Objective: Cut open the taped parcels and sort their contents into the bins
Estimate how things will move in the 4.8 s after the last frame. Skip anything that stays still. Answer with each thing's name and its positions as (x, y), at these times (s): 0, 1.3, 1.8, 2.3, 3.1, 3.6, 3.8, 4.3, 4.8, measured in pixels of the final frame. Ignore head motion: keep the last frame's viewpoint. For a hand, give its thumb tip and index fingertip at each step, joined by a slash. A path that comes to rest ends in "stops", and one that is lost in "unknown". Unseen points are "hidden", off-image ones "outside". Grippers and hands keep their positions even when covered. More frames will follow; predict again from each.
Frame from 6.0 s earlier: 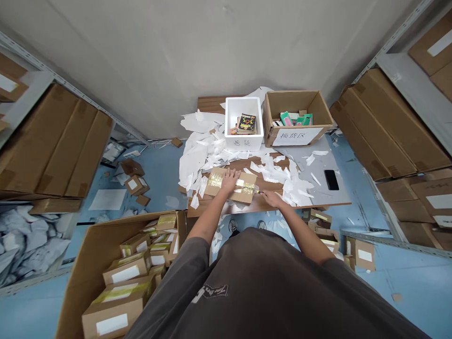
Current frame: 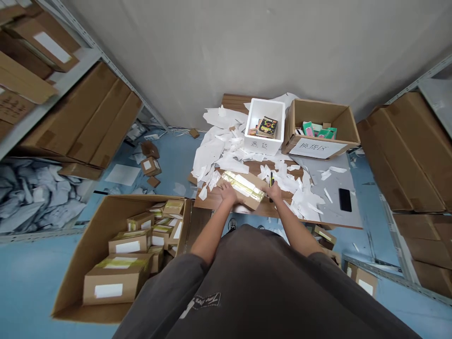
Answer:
black and yellow utility knife: (271, 182) (275, 205) (268, 196) (266, 197) (264, 199) (276, 205) (278, 207) (270, 201) (264, 200)
left hand: (243, 201)/(230, 181) (246, 207)/(253, 188) (245, 207)/(252, 190) (243, 207)/(254, 190) (239, 206)/(251, 189) (241, 205)/(251, 189) (247, 203)/(251, 189) (251, 192)/(250, 175) (250, 192)/(251, 178)
right hand: (261, 188)/(270, 184) (265, 195)/(267, 201) (262, 193)/(267, 200) (262, 196)/(270, 200) (258, 197)/(268, 204) (269, 200)/(275, 207) (271, 197)/(273, 207) (269, 201)/(267, 201) (263, 202)/(266, 200)

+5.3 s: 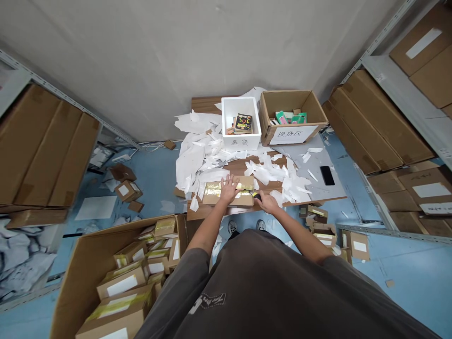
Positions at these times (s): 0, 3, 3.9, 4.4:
black and yellow utility knife: (256, 196) (260, 178) (266, 193) hidden
left hand: (242, 191)/(239, 178) (242, 204)/(242, 189) (242, 204)/(241, 185) (245, 193)/(238, 172)
right hand: (256, 198)/(258, 195) (253, 179)/(259, 179) (256, 194)/(265, 194) unknown

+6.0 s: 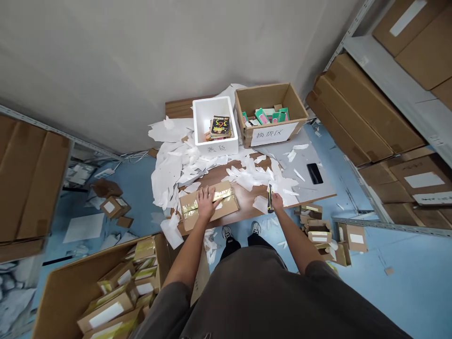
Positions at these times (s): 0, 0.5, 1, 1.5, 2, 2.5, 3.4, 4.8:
small cardboard parcel with yellow tape: (208, 204) (210, 205) (195, 205) (188, 206) (188, 207) (196, 204) (195, 206) (195, 210)
left hand: (221, 198)/(214, 189) (223, 199)/(215, 188) (195, 209)/(184, 204) (180, 211)/(184, 211) (170, 214)/(178, 213) (192, 207)/(191, 199) (198, 234)/(186, 213) (203, 237)/(192, 221)
right hand: (272, 191)/(270, 197) (247, 199)/(250, 194) unknown

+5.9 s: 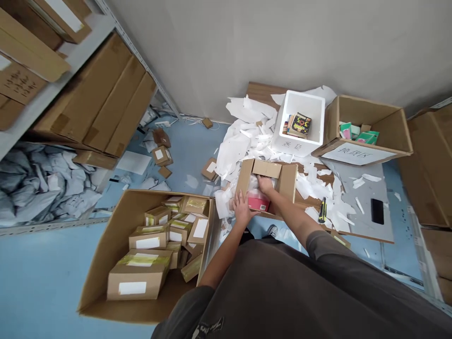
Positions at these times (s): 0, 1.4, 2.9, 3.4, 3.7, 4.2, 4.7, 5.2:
small cardboard parcel with yellow tape: (264, 187) (245, 180) stops
pink and white book: (258, 196) (316, 200) (308, 198) (311, 199) (326, 195) (338, 191) (336, 194) (337, 190)
translucent bubble wrap sheet: (254, 186) (293, 191) (280, 191) stops
left hand: (259, 211)/(248, 193) (291, 212)/(289, 207) (291, 203)/(288, 199) (298, 204)/(295, 197) (303, 203)/(297, 187) (317, 199)/(309, 180) (317, 203)/(310, 177) (316, 197)/(308, 179)
right hand: (255, 185)/(256, 178) (300, 194)/(298, 181) unknown

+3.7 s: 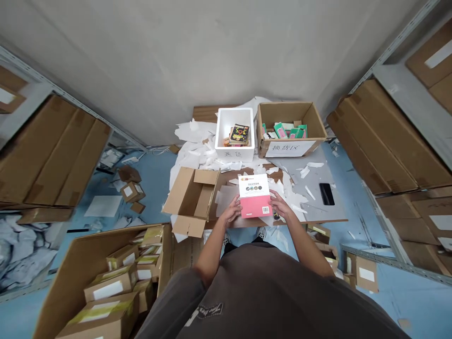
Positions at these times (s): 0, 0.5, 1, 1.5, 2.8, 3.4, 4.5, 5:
pink and white book: (255, 196) (254, 184) (252, 187) (253, 182) (253, 179) (253, 165) (235, 134) (237, 132)
left hand: (244, 208)/(242, 193) (249, 202)/(243, 185) (239, 207)/(236, 183) (242, 201)/(237, 185) (247, 199)/(240, 177) (244, 184)/(237, 165) (224, 136)/(222, 130) (241, 192)/(236, 184)
right hand: (268, 203)/(267, 193) (260, 204)/(260, 187) (263, 202)/(263, 191) (262, 202)/(263, 190) (256, 200)/(260, 182) (271, 174)/(272, 166) (250, 137)/(252, 135) (265, 186)/(265, 183)

